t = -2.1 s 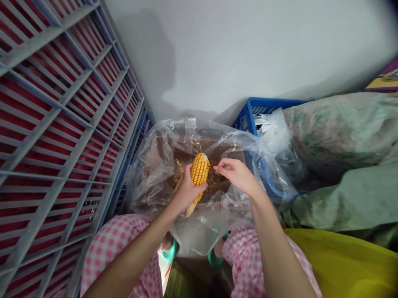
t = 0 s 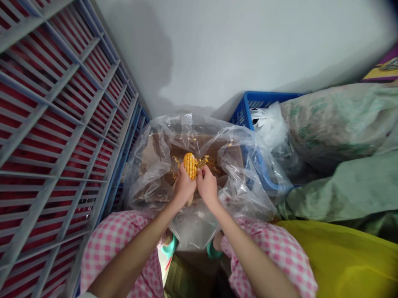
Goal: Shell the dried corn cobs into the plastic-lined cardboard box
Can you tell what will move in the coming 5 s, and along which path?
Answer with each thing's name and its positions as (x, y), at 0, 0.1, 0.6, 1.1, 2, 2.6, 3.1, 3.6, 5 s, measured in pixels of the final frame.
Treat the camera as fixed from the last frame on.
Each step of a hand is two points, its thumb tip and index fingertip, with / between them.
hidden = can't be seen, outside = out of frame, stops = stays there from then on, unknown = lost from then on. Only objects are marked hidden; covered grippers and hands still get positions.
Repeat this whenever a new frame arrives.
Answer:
yellow dried corn cob: (190, 170) (191, 169) (192, 168) (191, 167) (195, 168) (196, 166) (198, 165) (188, 162) (191, 163)
small green-handled pick tool: hidden hidden (206, 166) (201, 172) (207, 172) (210, 171) (210, 174) hidden (206, 164)
left hand: (198, 172)/(187, 161) (199, 171)/(189, 161) (200, 171)/(188, 158) (199, 172)/(186, 159) (204, 172)/(191, 158) (204, 175)/(192, 157) (200, 177)/(192, 157) (195, 170)/(183, 156) (198, 167)/(186, 153)
right hand: (201, 170)/(197, 174) (201, 168)/(198, 172) (206, 166)/(211, 173) (204, 176)/(204, 177) (209, 172)/(210, 178) (211, 171)/(214, 179) (211, 173)/(213, 180) (199, 170)/(197, 175) (206, 164)/(207, 171)

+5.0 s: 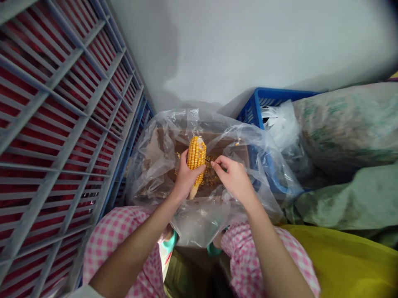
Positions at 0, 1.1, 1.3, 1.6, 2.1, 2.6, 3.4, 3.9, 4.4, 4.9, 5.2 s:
yellow dried corn cob: (197, 161) (200, 159) (202, 159) (203, 159) (205, 159) (193, 162) (194, 163) (198, 161) (205, 161) (198, 164) (195, 163)
small green-handled pick tool: (213, 163) (219, 163) (221, 163) (222, 164) (222, 165) (215, 165) (205, 164) (214, 166) (215, 169) (208, 166) (211, 164)
left hand: (204, 165)/(192, 150) (208, 169)/(196, 148) (209, 170)/(198, 148) (209, 170)/(198, 148) (209, 173)/(201, 149) (203, 166)/(190, 155) (202, 164)/(189, 152) (206, 166)/(193, 151) (209, 175)/(202, 152) (206, 167)/(194, 153) (204, 166)/(192, 155)
right hand: (214, 163)/(214, 170) (219, 163)/(221, 171) (220, 163)/(221, 172) (222, 164)/(223, 174) (222, 165)/(224, 174) (206, 164)/(203, 169) (208, 168)/(208, 171) (215, 166)/(212, 173) (216, 169)/(216, 177) (210, 167)/(208, 170) (207, 168)/(206, 171)

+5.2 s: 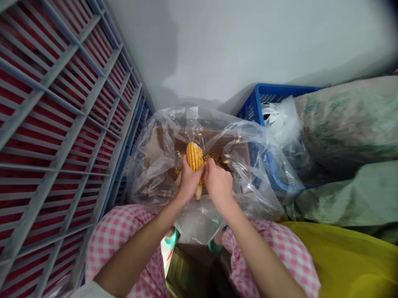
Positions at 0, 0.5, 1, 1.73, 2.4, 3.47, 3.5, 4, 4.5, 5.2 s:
yellow dried corn cob: (195, 161) (197, 163) (203, 163) (208, 159) (195, 162) (195, 156) (196, 158) (199, 161) stops
small green-handled pick tool: (211, 162) (217, 159) (223, 161) (220, 164) (206, 155) hidden hidden (219, 158) (219, 160) (226, 165)
left hand: (204, 164)/(192, 153) (203, 162)/(194, 151) (209, 167)/(200, 150) (209, 174)/(203, 150) (202, 161)/(190, 150) (204, 163)/(189, 148) (204, 163)/(189, 148) (205, 163)/(196, 147) (207, 166)/(201, 152) (207, 164)/(200, 150)
right hand: (207, 166)/(207, 169) (216, 159)/(218, 168) (222, 161)/(225, 170) (221, 164)/(221, 172) (209, 156)/(205, 162) (208, 161)/(205, 167) (208, 159)/(205, 166) (221, 158)/(221, 166) (216, 158)/(217, 166) (221, 162)/(225, 171)

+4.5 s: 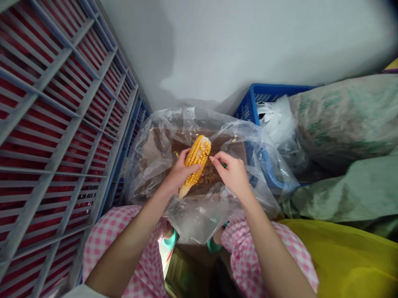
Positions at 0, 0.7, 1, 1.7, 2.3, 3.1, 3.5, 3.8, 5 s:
small green-handled pick tool: (215, 160) (221, 164) (223, 166) (215, 161) (220, 167) (217, 164) (216, 165) (215, 165) hidden
left hand: (202, 166)/(197, 152) (202, 164)/(196, 150) (205, 166)/(198, 151) (202, 163)/(196, 154) (205, 165)/(197, 151) (205, 166)/(194, 148) (205, 165)/(193, 147) (206, 167)/(194, 147) (202, 157)/(200, 153)
right hand: (211, 158)/(212, 166) (216, 162)/(220, 171) (217, 164)/(220, 172) (212, 158)/(215, 169) (216, 165)/(220, 175) (215, 163)/(221, 176) (215, 163)/(219, 176) (213, 163)/(219, 176) (214, 152)/(209, 156)

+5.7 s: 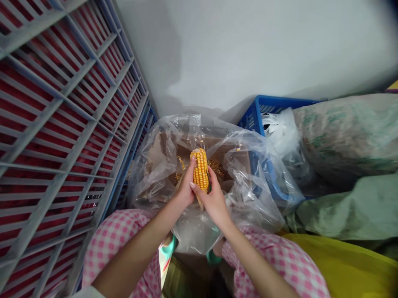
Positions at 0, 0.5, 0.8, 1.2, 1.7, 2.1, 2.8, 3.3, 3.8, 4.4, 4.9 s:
yellow dried corn cob: (200, 172) (203, 175) (202, 174) (204, 174) (207, 173) (205, 172) (209, 174) (212, 171) (208, 175) stops
small green-handled pick tool: hidden (213, 194) (214, 193) (217, 191) (219, 189) (219, 188) (232, 171) (226, 173) (231, 170) (224, 170) (228, 172)
left hand: (195, 159)/(204, 160) (193, 157)/(201, 163) (190, 154)/(202, 161) (193, 157)/(203, 163) (198, 156)/(203, 162) (194, 158)/(203, 162) (219, 174)/(207, 154) (216, 182)/(207, 158) (217, 178)/(207, 158) (217, 183)/(210, 162) (216, 180)/(206, 158)
right hand: (194, 183)/(207, 167) (200, 193)/(209, 171) (201, 192)/(209, 170) (204, 189)/(211, 170) (206, 185)/(212, 169) (204, 184)/(211, 168) (229, 170)/(227, 176) (223, 172)/(225, 185) (231, 169)/(235, 183) (224, 169)/(226, 182) (228, 170)/(233, 185)

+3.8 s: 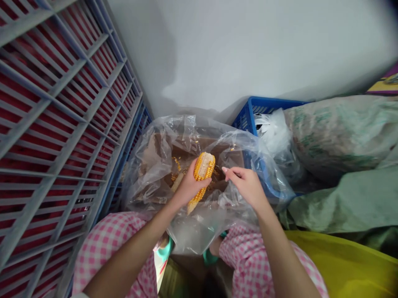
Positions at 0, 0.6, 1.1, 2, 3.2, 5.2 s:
yellow dried corn cob: (202, 175) (202, 177) (203, 176) (204, 178) (193, 169) (198, 174)
left hand: (211, 178)/(201, 158) (211, 183)/(204, 162) (210, 180)/(201, 158) (212, 181)/(202, 159) (183, 151)/(188, 155) (192, 157)/(198, 164)
right hand: (224, 169)/(228, 183) (217, 169)/(219, 182) (222, 170)/(226, 184) (223, 169)/(228, 184) (189, 189)/(195, 179) (196, 190)/(203, 183)

